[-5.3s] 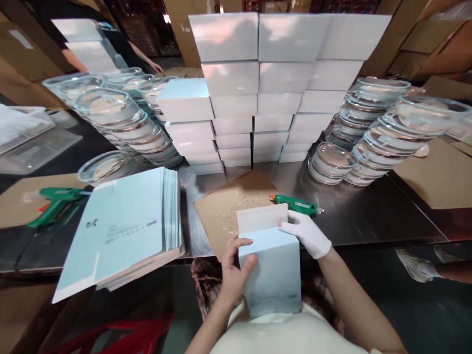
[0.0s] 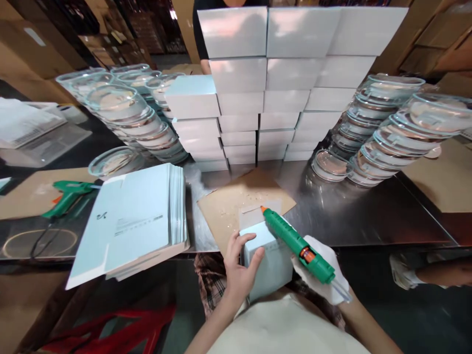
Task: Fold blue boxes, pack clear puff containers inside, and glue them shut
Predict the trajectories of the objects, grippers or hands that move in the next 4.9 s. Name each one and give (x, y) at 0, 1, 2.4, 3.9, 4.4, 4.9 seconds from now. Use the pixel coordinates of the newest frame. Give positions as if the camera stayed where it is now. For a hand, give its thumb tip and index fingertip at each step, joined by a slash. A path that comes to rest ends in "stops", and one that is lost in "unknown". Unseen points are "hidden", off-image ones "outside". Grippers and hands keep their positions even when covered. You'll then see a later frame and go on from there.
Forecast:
light blue cardboard box: (265, 258) (269, 265) (260, 264) (188, 82) stops
light blue cardboard box: (127, 216) (127, 216) (127, 216) hidden (243, 270) (244, 285)
green hot glue gun: (299, 246) (301, 205) stops
left hand: (258, 247)/(254, 239) (243, 243)/(233, 231) (223, 230)/(229, 230) unknown
right hand: (296, 253)/(305, 257) (287, 224)/(272, 221) (266, 248)/(269, 219) (316, 221)/(310, 216) (271, 233)/(264, 229) (286, 277)/(273, 288)

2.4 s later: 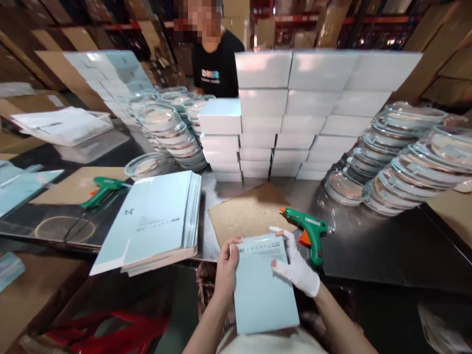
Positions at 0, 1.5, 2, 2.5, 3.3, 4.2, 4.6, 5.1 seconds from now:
light blue cardboard box: (264, 283) (218, 107) stops
light blue cardboard box: (151, 216) hidden (248, 285) (247, 303) (273, 280) (272, 279) (274, 286) (270, 283)
green hot glue gun: (308, 227) (308, 227) (308, 227) (308, 227) (308, 227) (321, 233) (293, 272) (328, 254)
right hand: (272, 267)/(276, 236) (326, 245)/(320, 239) (279, 251)/(273, 246) (292, 301)/(276, 313) (294, 267)/(299, 263) (309, 255)/(309, 253) (297, 278)/(298, 281) (315, 267)/(321, 272)

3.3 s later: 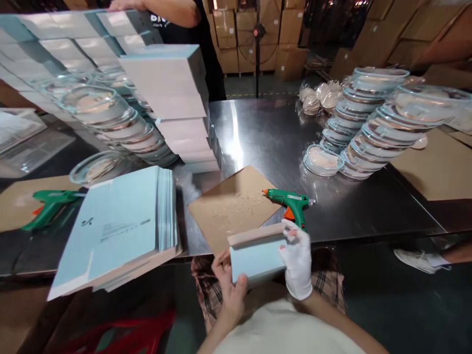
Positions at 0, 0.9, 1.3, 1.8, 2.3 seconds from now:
green hot glue gun: (290, 203) (303, 204) (279, 246) (311, 222) (281, 207)
right hand: (280, 241)/(285, 236) (292, 227)/(293, 225) (283, 251)/(284, 253) (300, 236)/(306, 240) (280, 209)/(282, 207)

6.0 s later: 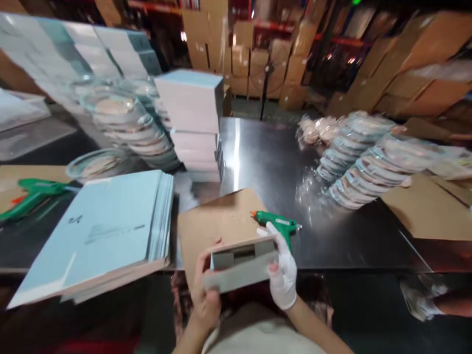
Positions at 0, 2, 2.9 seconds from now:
light blue cardboard box: (242, 265) (241, 283) (242, 291)

